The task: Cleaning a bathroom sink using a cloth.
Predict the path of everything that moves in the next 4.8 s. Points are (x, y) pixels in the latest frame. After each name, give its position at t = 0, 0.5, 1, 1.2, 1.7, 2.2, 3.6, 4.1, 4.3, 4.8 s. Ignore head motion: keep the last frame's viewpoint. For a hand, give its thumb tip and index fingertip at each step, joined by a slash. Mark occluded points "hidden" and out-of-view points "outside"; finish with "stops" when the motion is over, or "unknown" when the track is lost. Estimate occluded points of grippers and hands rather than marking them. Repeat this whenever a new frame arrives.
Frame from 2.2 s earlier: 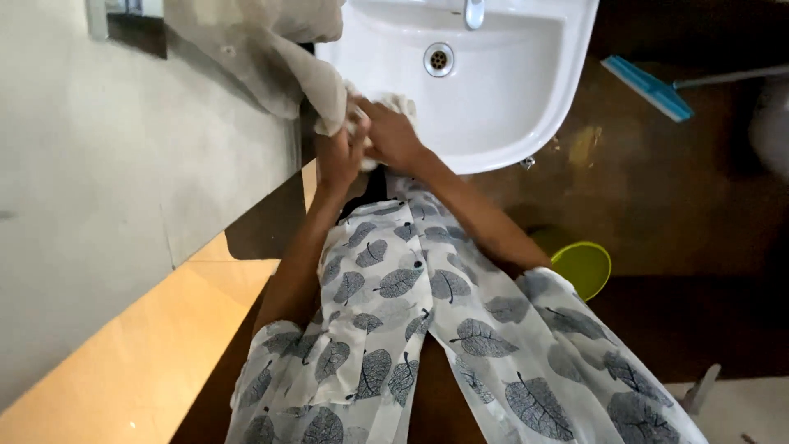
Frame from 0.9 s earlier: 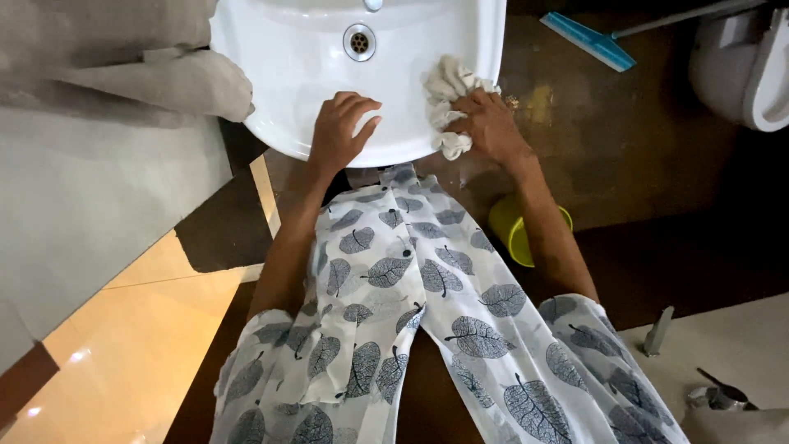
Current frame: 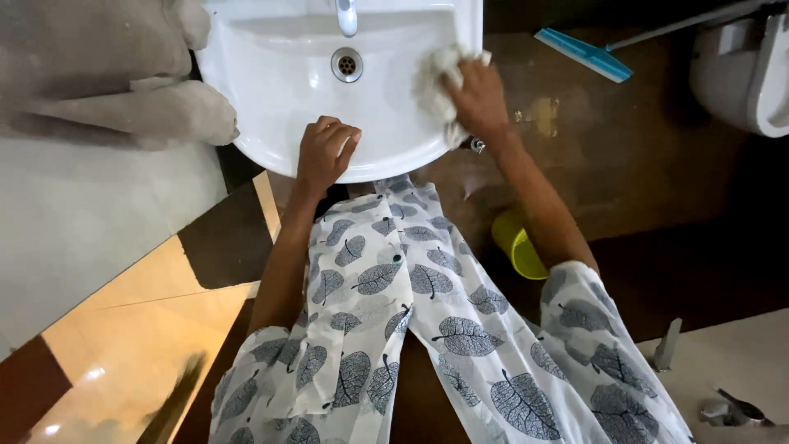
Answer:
white cleaning cloth: (446, 89) (437, 122) (453, 79) (461, 53) (458, 139) (468, 110) (481, 87) (489, 46) (485, 82) (472, 149)
left hand: (358, 137)/(357, 134) (355, 131)/(352, 130) (354, 133)/(352, 134) (354, 129)/(352, 128) (359, 132)/(358, 132) (425, 125)/(418, 72) (452, 105)/(478, 79) (461, 70)/(489, 36) (461, 106)/(488, 77) (455, 202)/(468, 147)
right hand: (453, 96)/(440, 75) (429, 145)/(446, 101) (444, 100)/(462, 59) (448, 75)/(469, 34) (442, 160)/(471, 119) (456, 127)/(476, 97) (470, 103)/(486, 80) (476, 62)/(500, 37) (468, 102)/(492, 78) (466, 167)/(481, 136)

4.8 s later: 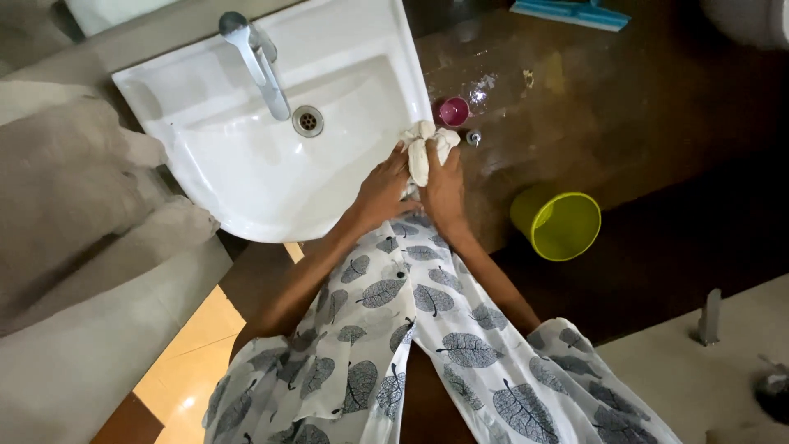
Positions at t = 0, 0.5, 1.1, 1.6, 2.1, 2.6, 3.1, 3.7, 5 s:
white cleaning cloth: (424, 153) (421, 106) (397, 28) (411, 123) (408, 142) (389, 157) (285, 197) (368, 164) (310, 141)
left hand: (419, 209)/(419, 153) (422, 151)/(410, 115) (402, 75)/(390, 38) (406, 160)/(400, 123) (415, 168)/(388, 156) (380, 171)/(370, 163) (292, 219)/(276, 216) (352, 194)/(345, 173) (262, 176)/(259, 167)
right hand: (423, 172)/(429, 139) (431, 125)/(427, 84) (399, 44)/(396, 4) (407, 151)/(413, 108) (396, 162)/(408, 102) (369, 172)/(380, 144) (287, 225)/(270, 185) (371, 177)/(366, 150) (292, 160)/(313, 131)

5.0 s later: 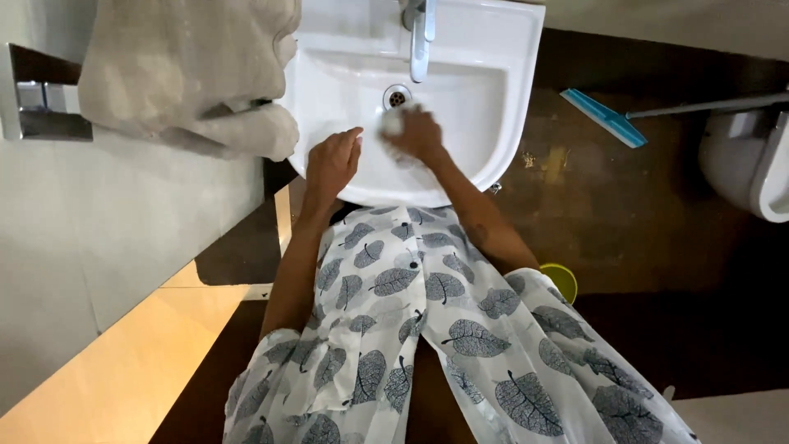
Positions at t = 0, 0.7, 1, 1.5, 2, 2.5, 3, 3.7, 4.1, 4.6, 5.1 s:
white cleaning cloth: (397, 128) (442, 123) (457, 122) (404, 133) (384, 101) (383, 110) (439, 90) (422, 177) (411, 137) (426, 165) (361, 163)
left hand: (359, 138)/(359, 129) (360, 139)/(354, 132) (362, 132)/(360, 128) (373, 141)/(368, 133) (369, 141)/(364, 133) (369, 137)/(366, 129) (362, 131)/(360, 126) (356, 138)/(362, 120) (354, 136)/(359, 112) (357, 138)/(363, 116) (358, 140)/(367, 119)
right hand: (376, 138)/(400, 121) (456, 128)/(467, 94) (441, 164)/(461, 130) (407, 182)/(409, 128) (393, 134)/(377, 107) (381, 137)/(386, 106) (440, 108)/(449, 94) (422, 179)/(404, 159) (392, 137)/(432, 107) (421, 181)/(426, 151) (356, 186)/(344, 147)

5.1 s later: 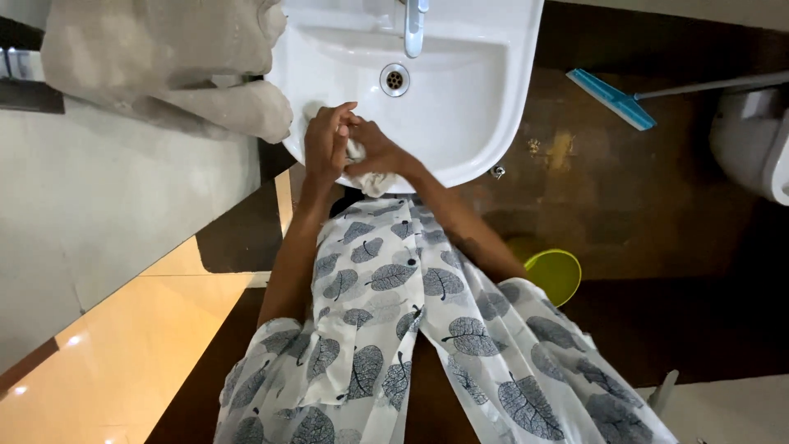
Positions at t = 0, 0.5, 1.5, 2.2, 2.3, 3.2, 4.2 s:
white cleaning cloth: (351, 149) (445, 104) (431, 108) (320, 94) (353, 135) (339, 83) (456, 69)
left hand: (344, 123)/(354, 103) (355, 126)/(364, 113) (348, 120)/(347, 94) (338, 126)/(304, 81) (334, 121)/(303, 77) (332, 123)/(317, 88) (336, 122)/(326, 87)
right hand: (346, 172)/(334, 132) (441, 117)/(447, 82) (420, 132)/(429, 93) (328, 126)/(322, 91) (355, 150)/(351, 122) (335, 98)/(337, 72) (454, 88)/(476, 52)

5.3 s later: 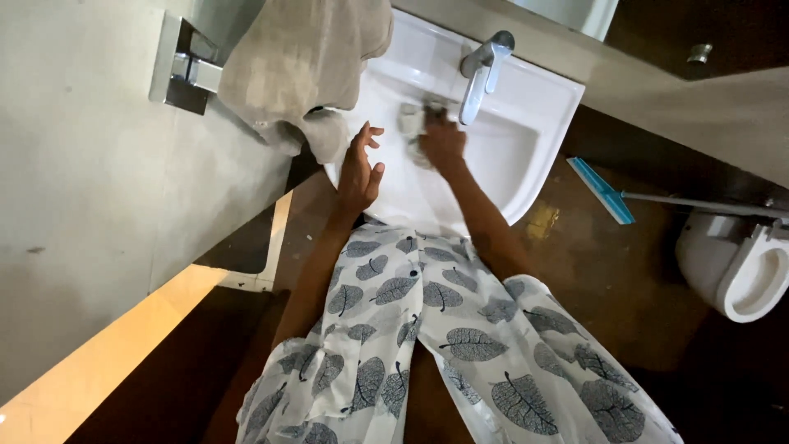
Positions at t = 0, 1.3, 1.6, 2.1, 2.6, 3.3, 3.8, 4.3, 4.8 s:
white cleaning cloth: (422, 130) (412, 126) (437, 149) (372, 117) (417, 136) (385, 122) (466, 152) (408, 178) (433, 200)
left hand: (383, 163)/(367, 122) (382, 159)/(379, 127) (384, 161)/(385, 132) (387, 160)/(378, 130) (388, 160)/(385, 132) (393, 175)/(389, 148) (401, 187)/(400, 159) (407, 219)/(415, 170) (426, 222)/(438, 181)
right hand: (422, 138)/(430, 109) (411, 131)/(426, 113) (439, 148)/(448, 149) (370, 141)/(382, 92) (415, 152)/(435, 118) (388, 156)/(397, 117) (464, 173)/(484, 137) (411, 200)/(431, 163) (472, 209)/(482, 191)

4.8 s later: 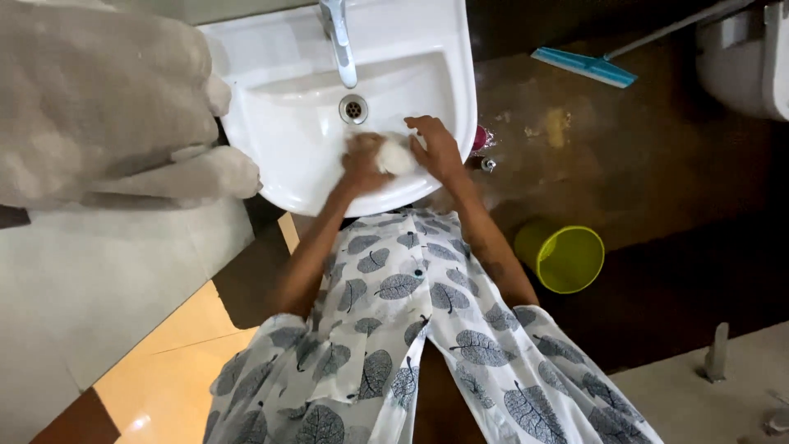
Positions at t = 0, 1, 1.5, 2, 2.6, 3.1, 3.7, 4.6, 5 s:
white cleaning cloth: (388, 154) (399, 150) (355, 106) (352, 105) (400, 96) (352, 151) (416, 133) outside outside
left hand: (394, 177)/(382, 136) (396, 168)/(395, 139) (375, 134)/(362, 99) (346, 113)/(350, 97) (418, 132)/(428, 99) (367, 168)/(351, 146) (411, 123)/(401, 117) unknown
right hand: (410, 140)/(405, 118) (427, 125)/(414, 107) (432, 120)/(427, 107) (430, 114)/(424, 106) (430, 115)/(425, 106) (421, 116)/(415, 109) (465, 99)/(429, 98) outside outside

